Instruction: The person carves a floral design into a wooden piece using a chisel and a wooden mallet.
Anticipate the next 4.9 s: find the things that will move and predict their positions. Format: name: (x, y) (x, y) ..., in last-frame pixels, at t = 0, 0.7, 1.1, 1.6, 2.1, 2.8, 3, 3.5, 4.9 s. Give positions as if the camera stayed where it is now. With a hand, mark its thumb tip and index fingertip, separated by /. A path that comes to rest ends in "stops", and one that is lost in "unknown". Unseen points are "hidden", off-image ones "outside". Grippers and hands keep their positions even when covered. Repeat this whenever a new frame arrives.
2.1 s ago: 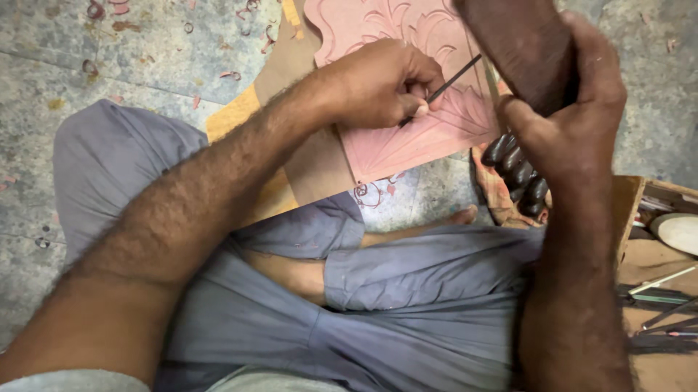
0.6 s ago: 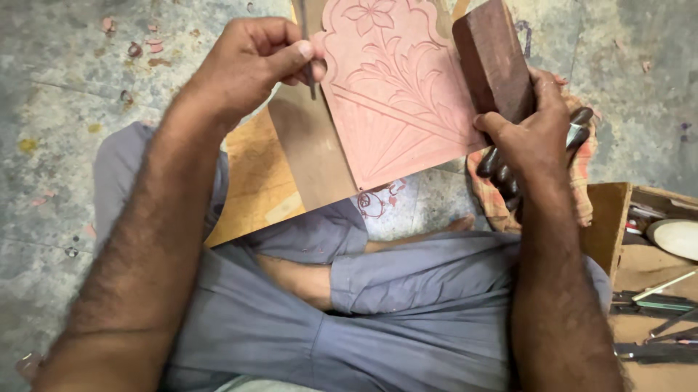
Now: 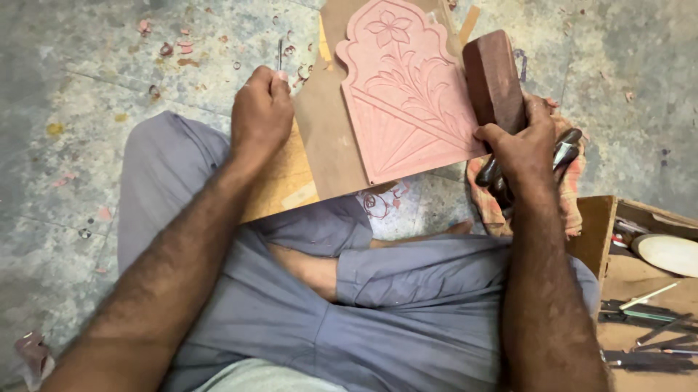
thin metal chisel: (279, 63) (343, 49) (391, 39) (395, 50) (388, 46) (389, 54) (391, 55) (393, 51) (387, 70)
dark wooden block mallet: (495, 87) (528, 50) (495, 11) (497, 11) (486, 18) (486, 18) (502, 18) (479, 20) (458, 38)
pink carved floral panel on backing board: (406, 93) (394, 79) stops
left hand: (281, 72)/(281, 86) (284, 24)/(291, 42) (388, 58)/(394, 50) (389, 67)/(397, 62) (387, 63)/(391, 58) (390, 72)/(394, 62) (390, 72)/(394, 67) (384, 67)/(388, 65) (377, 83)/(377, 87)
right hand: (481, 131)/(504, 100) (510, 100)/(546, 56) (491, 52)/outside (486, 59)/(512, 2) (477, 60)/(502, 3) (473, 63)/(504, 6) (478, 63)/(516, 1) (484, 67)/(504, 1) (474, 78)/(491, 18)

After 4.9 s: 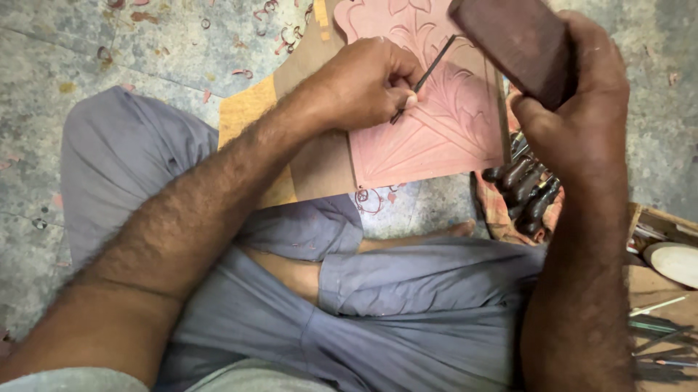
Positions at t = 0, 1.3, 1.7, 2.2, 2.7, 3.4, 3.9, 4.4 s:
thin metal chisel: (423, 79) (422, 86) (420, 95) (417, 102) (417, 106) (414, 114) (412, 117) (410, 123)
dark wooden block mallet: (516, 46) (544, 66) (516, 65) (505, 71) (514, 74) (501, 82) (512, 84) (509, 89)
left hand: (409, 94)/(409, 99) (411, 104)/(413, 106) (408, 112)/(410, 115) (407, 119)/(410, 121) (408, 122)/(412, 124) (405, 129)/(406, 133) (405, 132)/(408, 136) (401, 139)/(406, 139)
right hand: (527, 95)/(565, 28) (516, 103)/(563, 25) (515, 113)/(552, 39) (508, 120)/(544, 51) (503, 119)/(546, 53) (501, 130)/(537, 63) (490, 134)/(542, 66) (490, 140)/(529, 80)

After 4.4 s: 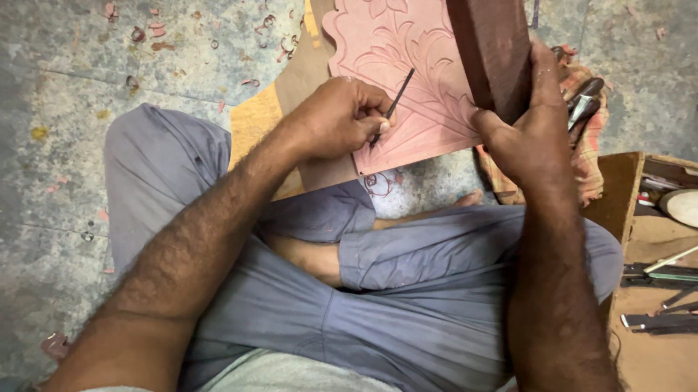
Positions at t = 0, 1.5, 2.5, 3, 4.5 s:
thin metal chisel: (392, 108) (352, 128) (278, 16) (345, 59) (364, 143)
dark wooden block mallet: (493, 57) (466, 76) (520, 52) (570, 58) (403, 211)
pink carved floral panel on backing board: (407, 79) (407, 79) (403, 65) (390, 62) (390, 62)
left hand: (384, 126)/(389, 125) (334, 154)/(347, 156) (279, 24)/(280, 41) (355, 72)/(349, 74) (360, 148)/(379, 127)
right hand: (479, 116)/(515, 44) (474, 129)/(498, 63) (501, 109)/(534, 64) (504, 122)/(578, 68) (424, 225)/(432, 171)

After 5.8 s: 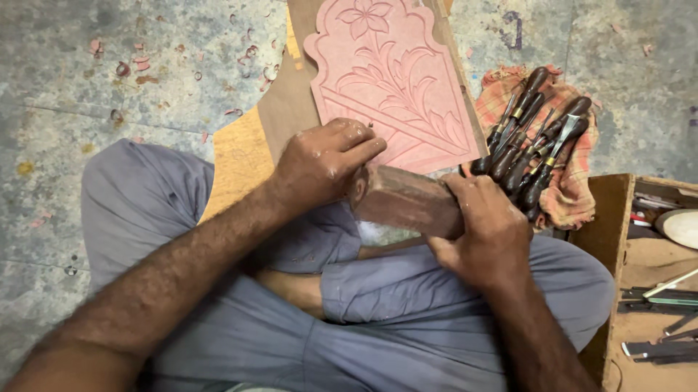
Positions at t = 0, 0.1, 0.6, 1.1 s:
thin metal chisel: (369, 142) (368, 151) (372, 145) (244, 45)
dark wooden block mallet: (412, 203) (410, 226) (416, 209) (534, 128)
left hand: (363, 165)/(376, 146) (366, 157)/(382, 144) (367, 162)/(383, 141) (265, 44)/(265, 34)
right hand: (434, 233)/(447, 182) (432, 234)/(441, 188) (437, 232)/(448, 183) (485, 169)/(533, 135)

